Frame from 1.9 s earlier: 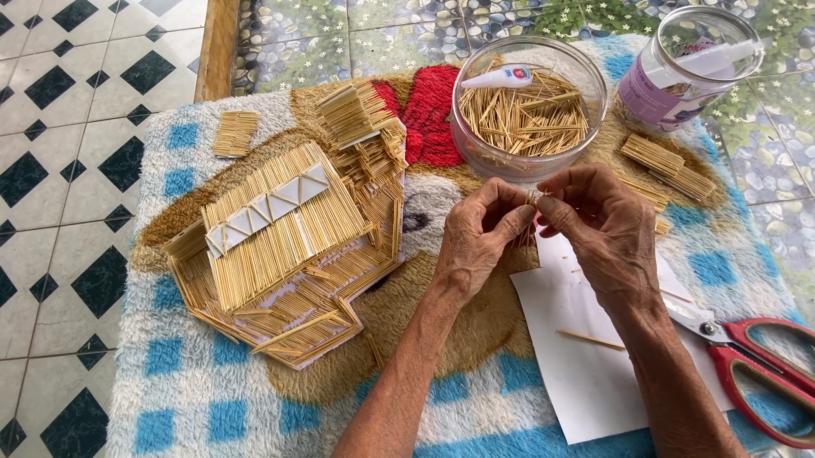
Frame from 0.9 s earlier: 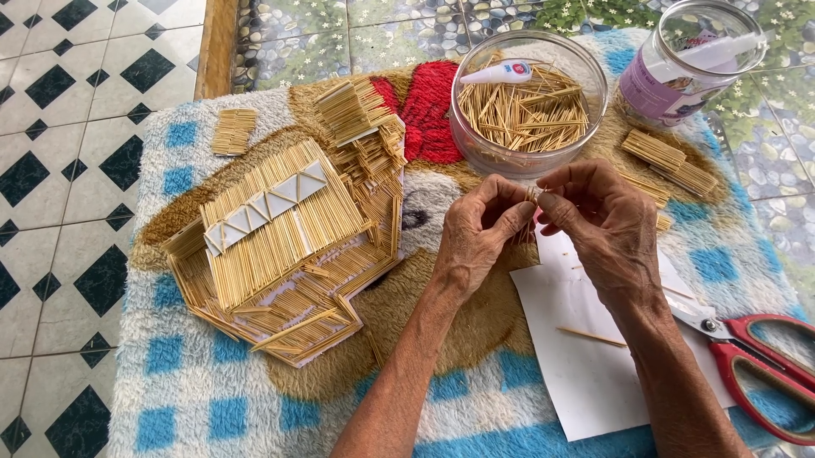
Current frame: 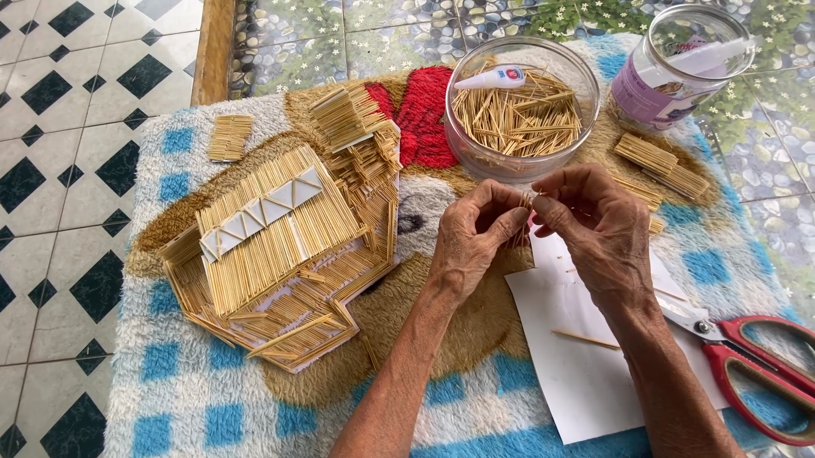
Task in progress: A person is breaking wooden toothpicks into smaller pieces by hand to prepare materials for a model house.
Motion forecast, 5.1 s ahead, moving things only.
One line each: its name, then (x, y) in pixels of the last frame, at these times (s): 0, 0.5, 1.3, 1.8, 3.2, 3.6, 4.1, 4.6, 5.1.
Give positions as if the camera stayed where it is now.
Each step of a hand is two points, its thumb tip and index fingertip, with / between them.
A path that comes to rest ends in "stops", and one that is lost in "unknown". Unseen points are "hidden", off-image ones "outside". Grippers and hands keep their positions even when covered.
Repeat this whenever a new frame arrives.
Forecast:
right hand: (528, 197)/(537, 186) (529, 199)/(535, 187) (523, 201)/(533, 187) (525, 203)/(535, 195) (531, 200)/(537, 198) (538, 197)/(540, 197) (539, 199)/(537, 201) (542, 194)/(541, 194) (562, 184)/(562, 180)

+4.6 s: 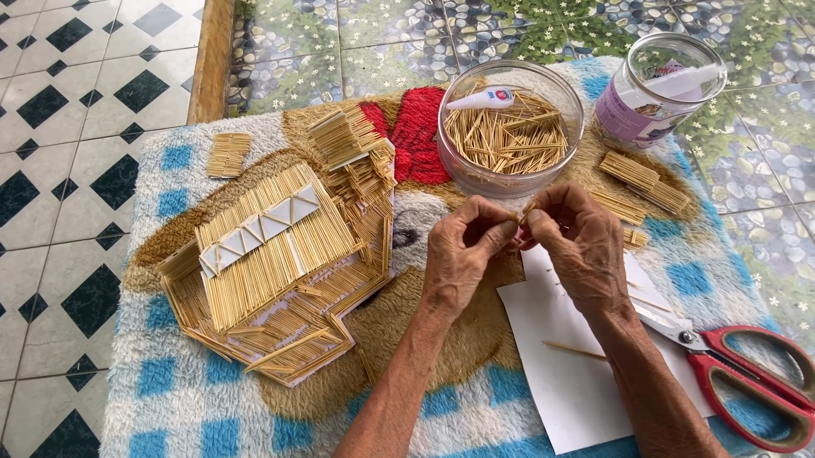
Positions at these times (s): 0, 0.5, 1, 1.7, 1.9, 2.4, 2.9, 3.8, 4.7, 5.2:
small bunch of wooden toothpicks: (522, 216) (528, 211) (483, 207) (492, 206) (489, 206) (489, 206) (494, 210) (478, 202) (493, 210) (487, 208)
left hand: (517, 220)/(514, 219) (517, 217)/(515, 220) (483, 203)/(484, 206) (494, 204)/(487, 208) (492, 202)/(485, 207) (494, 207)/(491, 209) (495, 219)/(495, 217) (472, 204)/(467, 204) (499, 211)/(493, 216) (489, 202)/(488, 205)
right hand: (531, 211)/(530, 211) (549, 202)/(549, 197) (521, 215)/(526, 215) (515, 220)/(517, 227) (512, 220)/(515, 226) (511, 224)/(513, 227) (501, 221)/(502, 223) (543, 198)/(530, 216) (545, 205)/(539, 204) (570, 205)/(569, 202)

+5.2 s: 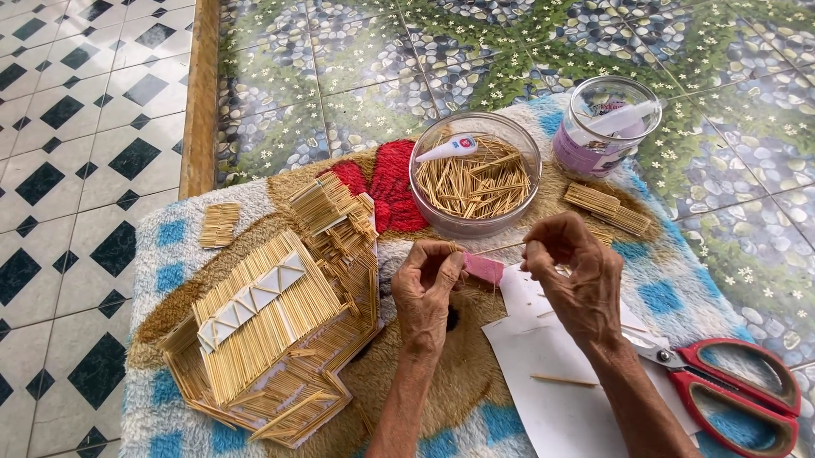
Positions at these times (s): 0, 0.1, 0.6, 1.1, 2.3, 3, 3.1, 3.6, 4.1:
small bunch of wooden toothpicks: (458, 256) (458, 256) (484, 261) (481, 259) (466, 262) stops
left hand: (459, 251)/(459, 253) (455, 250)/(455, 252) (485, 259)/(483, 261) (484, 259)/(481, 261) (463, 260)/(465, 261) (469, 263)/(466, 263) (469, 261)/(466, 265) (465, 265)/(465, 266) (472, 269)/(470, 272)
right hand: (533, 246)/(531, 243) (530, 250)/(531, 244) (493, 258)/(495, 257) (486, 262)/(488, 258) (473, 265)/(475, 266) (477, 266)/(478, 264) (477, 264)/(477, 264) (478, 266)/(478, 266) (479, 272)/(484, 271)

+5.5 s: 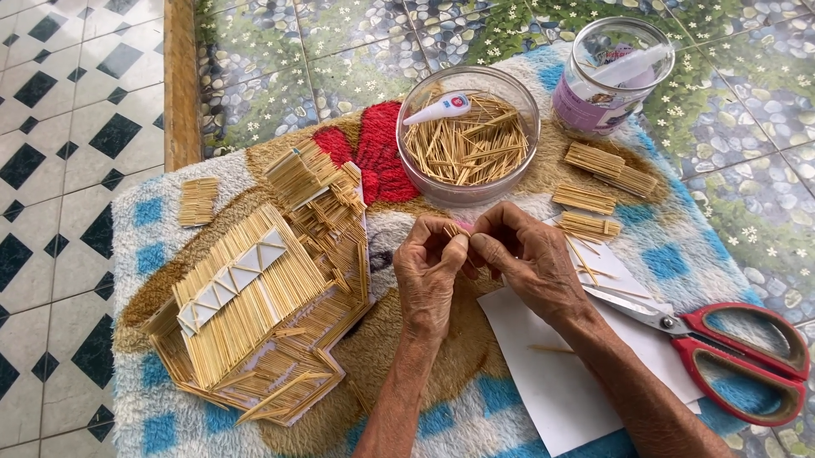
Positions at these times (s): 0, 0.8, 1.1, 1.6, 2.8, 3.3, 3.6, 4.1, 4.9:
small bunch of wooden toothpicks: (456, 234) (425, 227) (449, 229) (455, 232) (431, 225) (445, 231) (464, 234) (459, 236) (454, 234)
left hand: (465, 236)/(467, 236) (430, 228)/(429, 227) (446, 229)/(444, 231) (464, 228)/(462, 227) (431, 224)/(432, 221) (447, 231)/(448, 231) (472, 235)/(469, 237) (457, 231)/(455, 230) (449, 225)/(444, 223)
right hand: (469, 236)/(473, 240) (520, 203)/(513, 213) (483, 237)/(485, 233) (477, 244)/(481, 246) (477, 235)/(482, 251) (479, 237)/(475, 241) (472, 243)/(479, 241) (492, 214)/(477, 240) (463, 242)/(457, 238)

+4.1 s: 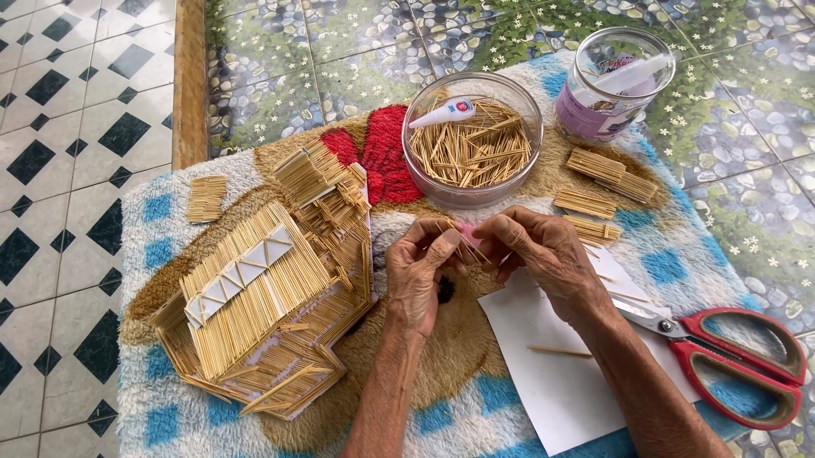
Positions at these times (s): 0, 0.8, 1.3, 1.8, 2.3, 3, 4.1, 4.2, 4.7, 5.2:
small bunch of wooden toothpicks: (461, 237) (457, 235) (456, 227) (453, 226) (456, 227) (438, 213) (454, 243) (457, 243) (478, 248) (444, 222)
left hand: (459, 231)/(457, 230) (451, 226)/(447, 223) (458, 227)/(457, 222) (460, 225)/(460, 221) (464, 227)/(461, 234) (442, 217)/(447, 220) (463, 235)/(463, 238) (465, 233)/(464, 237) (486, 249)/(484, 243) (452, 227)/(450, 223)
right hand: (494, 215)/(479, 241) (466, 242)/(459, 238) (469, 243)/(465, 253) (466, 252)/(462, 262) (469, 244)/(480, 236) (585, 153)/(583, 164) (451, 287)/(433, 202) (453, 291)/(437, 201) (464, 231)/(467, 226) (503, 232)/(504, 233)

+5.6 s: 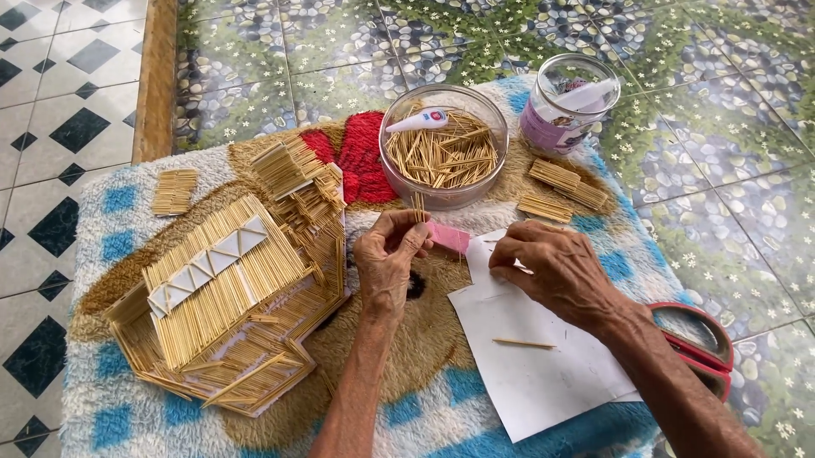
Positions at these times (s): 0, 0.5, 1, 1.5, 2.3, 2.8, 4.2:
right hand: (497, 267)/(501, 268) (593, 93)/(607, 91) (508, 225)/(498, 224) (499, 245)/(507, 244) (496, 199)/(503, 195) (487, 203)/(493, 208) (524, 255)/(527, 252)

